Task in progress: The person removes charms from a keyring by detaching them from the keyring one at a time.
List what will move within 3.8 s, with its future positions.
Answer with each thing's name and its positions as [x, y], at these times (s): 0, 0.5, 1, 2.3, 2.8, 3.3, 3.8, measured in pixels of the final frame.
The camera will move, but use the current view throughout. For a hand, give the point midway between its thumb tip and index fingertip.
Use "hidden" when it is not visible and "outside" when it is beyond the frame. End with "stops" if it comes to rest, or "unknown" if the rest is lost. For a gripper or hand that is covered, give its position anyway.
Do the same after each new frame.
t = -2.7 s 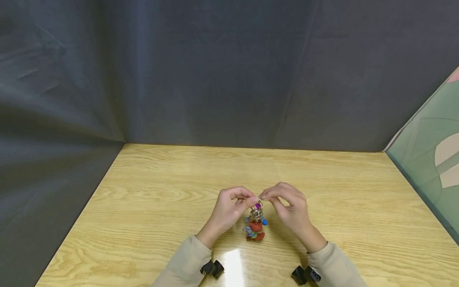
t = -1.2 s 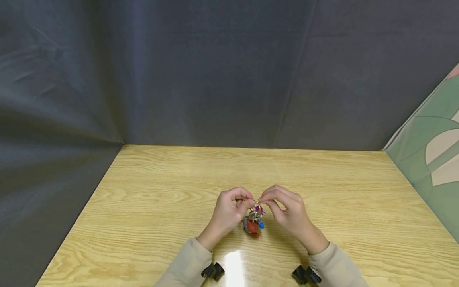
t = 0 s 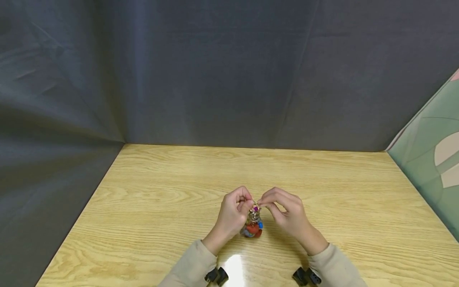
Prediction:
left hand: [257, 205] [257, 206] [259, 209] [257, 204] [259, 200] [258, 198] [263, 197]

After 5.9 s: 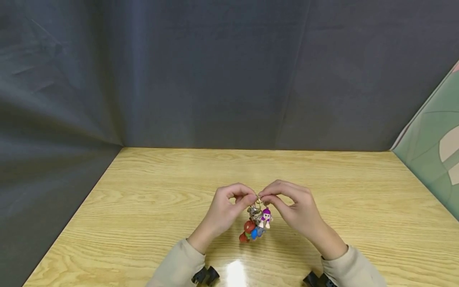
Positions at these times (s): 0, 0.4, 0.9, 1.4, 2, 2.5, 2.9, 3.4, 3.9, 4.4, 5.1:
keyring with key and colorful charms: [255, 222] [251, 218] [254, 215] [253, 216] [254, 214] [253, 215] [253, 217] [257, 215] [257, 205] [253, 205] [252, 208]

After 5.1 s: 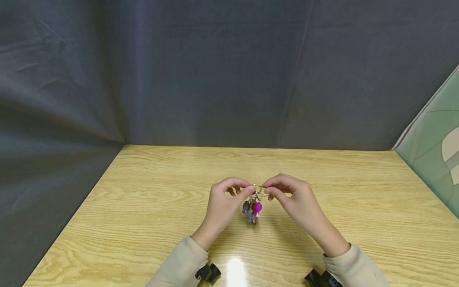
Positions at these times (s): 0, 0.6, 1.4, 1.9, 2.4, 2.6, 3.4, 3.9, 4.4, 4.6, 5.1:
keyring with key and colorful charms: [253, 206] [255, 206] [254, 205] [254, 211] [257, 214] [258, 217] [260, 214] [259, 213] [260, 216] [260, 216] [262, 205]
right hand: [269, 189] [269, 187] [268, 187] [269, 187] [272, 190] [273, 190] [275, 190] [276, 190] [279, 192] [278, 194] [276, 185]

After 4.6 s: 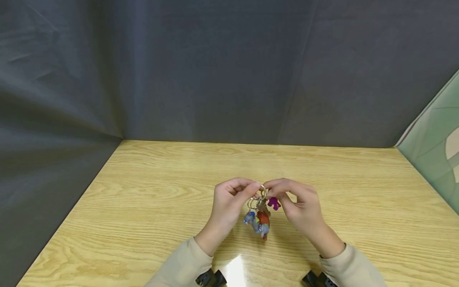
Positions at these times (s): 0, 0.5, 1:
keyring with key and colorful charms: [261, 214] [262, 204] [259, 205]
right hand: [279, 192] [277, 183] [274, 184]

